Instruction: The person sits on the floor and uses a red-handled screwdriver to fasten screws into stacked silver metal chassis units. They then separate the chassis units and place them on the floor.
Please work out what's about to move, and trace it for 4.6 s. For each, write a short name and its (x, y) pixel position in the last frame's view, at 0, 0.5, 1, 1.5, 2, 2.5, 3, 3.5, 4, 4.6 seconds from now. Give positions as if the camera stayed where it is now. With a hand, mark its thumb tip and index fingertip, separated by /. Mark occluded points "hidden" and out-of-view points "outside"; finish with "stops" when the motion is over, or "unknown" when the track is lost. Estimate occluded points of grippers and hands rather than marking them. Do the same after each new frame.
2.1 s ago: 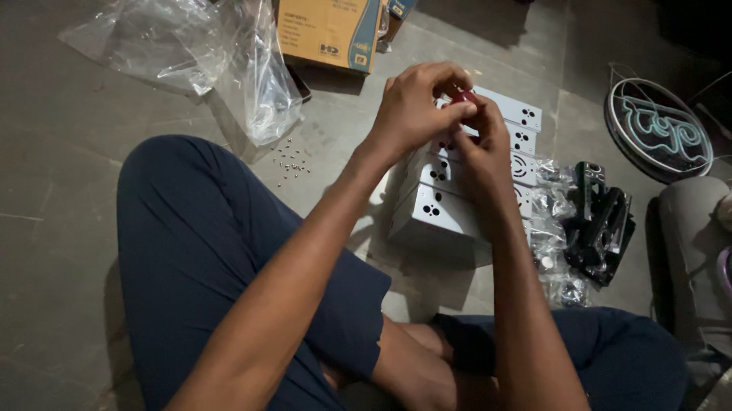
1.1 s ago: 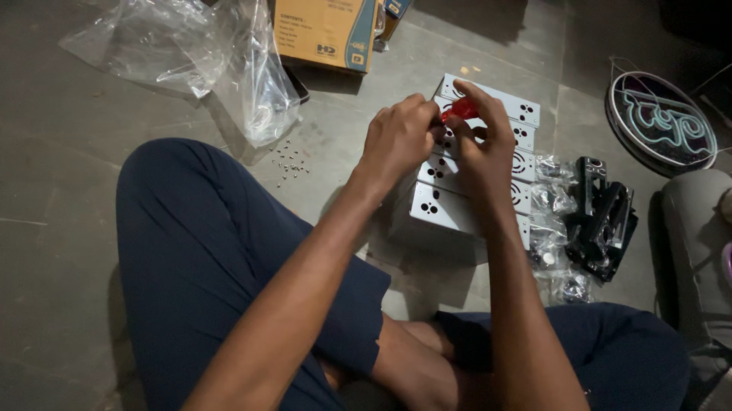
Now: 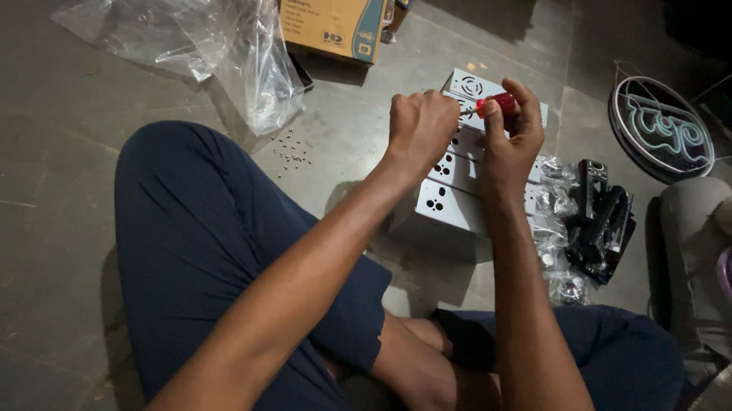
red-handled screwdriver: (484, 107) (485, 109) (484, 107) (488, 110) (486, 101) (475, 91) (461, 90) (464, 89) stops
left hand: (436, 116)/(439, 127) (444, 123)/(447, 115) (434, 111)/(433, 117) (301, 127)/(280, 113) (453, 145)/(437, 103) (444, 151)/(432, 110) (444, 153)/(437, 145) (445, 154)/(435, 121) (446, 154)/(440, 111) (445, 156)/(436, 122)
right hand: (489, 103)/(503, 86) (489, 102)/(503, 83) (490, 105)/(503, 87) (493, 105)/(510, 90) (476, 101)/(495, 89) (467, 91)/(486, 72) (460, 106)/(459, 67) (449, 91)/(463, 69) (457, 96)/(460, 73) (463, 102)/(469, 66)

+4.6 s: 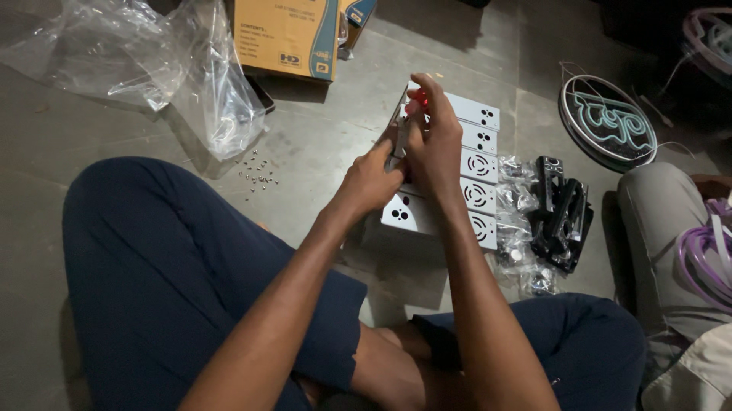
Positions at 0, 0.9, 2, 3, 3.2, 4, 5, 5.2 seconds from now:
red-handled screwdriver: (417, 102) (410, 104) (417, 100) (424, 100) (422, 101) (431, 101) (450, 102) (448, 101)
left hand: (404, 165)/(394, 132) (401, 168)/(394, 115) (397, 133)/(399, 112) (401, 125)/(404, 111) (397, 127)/(403, 111) (408, 121)/(406, 113) (418, 116)/(402, 113) (419, 114)/(399, 108)
right hand: (415, 112)/(417, 78) (398, 110)/(407, 84) (405, 107)/(408, 79) (412, 107)/(421, 80) (408, 105)/(417, 80) (426, 104)/(436, 72) (452, 97)/(463, 79) (450, 97)/(461, 79)

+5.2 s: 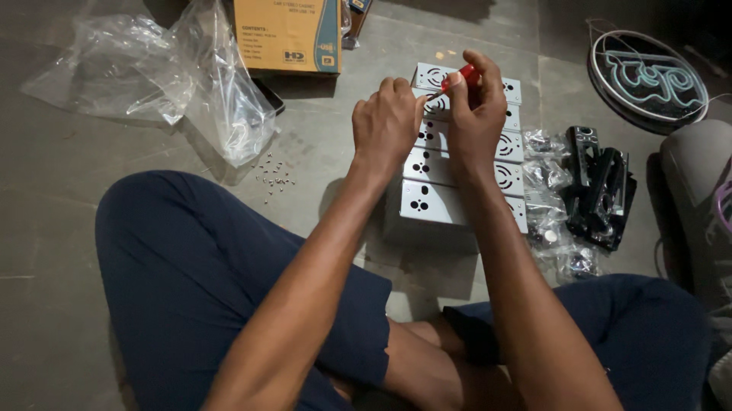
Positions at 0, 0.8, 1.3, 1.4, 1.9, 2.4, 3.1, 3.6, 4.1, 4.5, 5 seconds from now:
red-handled screwdriver: (454, 80) (454, 84) (458, 82) (459, 85) (449, 55) (446, 53) (439, 50) (436, 55) (435, 53) (430, 58) (428, 59)
left hand: (425, 97)/(404, 94) (280, 138)/(275, 147) (367, 97)/(366, 94) (400, 106)/(398, 91) (422, 120)/(408, 90) (419, 124)/(413, 88) (419, 123)/(412, 92) (418, 125)/(411, 96) (417, 127)/(410, 96) (421, 134)/(409, 96) (423, 128)/(411, 83)
right hand: (455, 75)/(465, 55) (455, 79)/(463, 60) (453, 81)/(464, 66) (452, 81)/(465, 69) (442, 56)/(455, 41) (437, 55)/(450, 39) (434, 58)/(441, 28) (437, 71)/(441, 31) (440, 75)/(438, 28) (427, 73)/(420, 37) (427, 80)/(424, 39)

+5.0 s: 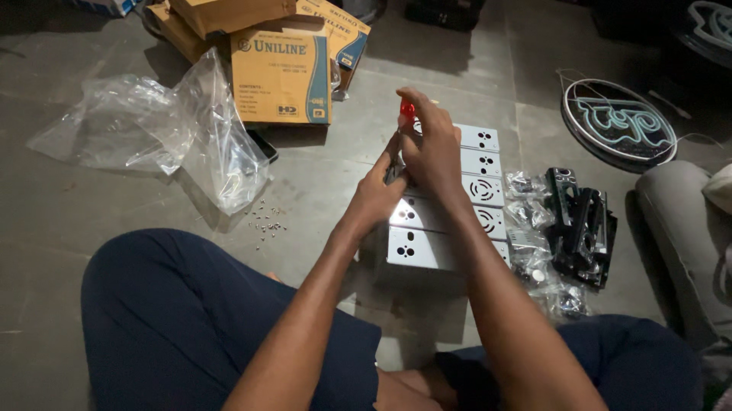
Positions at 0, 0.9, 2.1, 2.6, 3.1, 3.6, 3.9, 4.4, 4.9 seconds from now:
red-handled screwdriver: (407, 111) (408, 108) (414, 111) stops
right hand: (407, 130)/(402, 94) (401, 120)/(402, 93) (421, 119)/(409, 90) (420, 114)/(418, 92) (405, 113)/(407, 100) (416, 110)/(417, 88) (419, 117)/(409, 88) (421, 113)/(414, 89) (422, 105)/(420, 86)

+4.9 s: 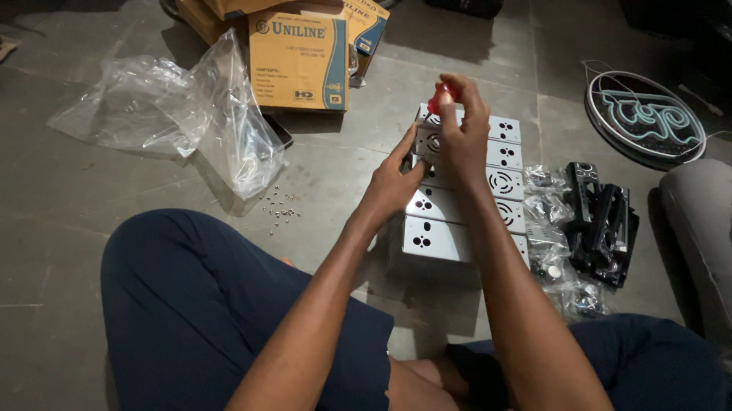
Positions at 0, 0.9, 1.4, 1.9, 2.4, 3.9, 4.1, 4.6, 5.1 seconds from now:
red-handled screwdriver: (438, 99) (432, 103) (437, 103) (438, 108) (455, 106) (541, 124) (540, 124) (537, 121) (535, 119)
left hand: (425, 164)/(413, 123) (421, 120)/(415, 114) (420, 120)/(417, 112) (420, 124)/(422, 110) (425, 116)/(415, 119) (452, 179)/(421, 123) stops
right hand: (444, 94)/(443, 74) (434, 115)/(430, 73) (433, 116)/(437, 74) (433, 120)/(437, 67) (447, 102)/(463, 77) (531, 116)/(546, 99) (530, 120)/(544, 101) (529, 121)/(539, 97) (529, 119)/(538, 94)

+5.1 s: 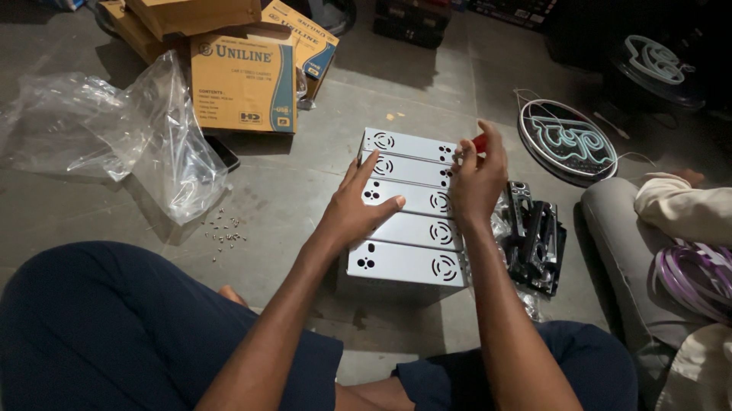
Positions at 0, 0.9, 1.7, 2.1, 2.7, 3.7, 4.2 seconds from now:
left hand: (402, 202)/(372, 150) (405, 201)/(375, 151) (427, 184)/(424, 152) stops
right hand: (471, 145)/(478, 122) (460, 140)/(468, 127) (457, 144)/(466, 120) (458, 138)/(462, 116) (446, 142)/(459, 125) (460, 138)/(474, 118) (454, 147)/(467, 121)

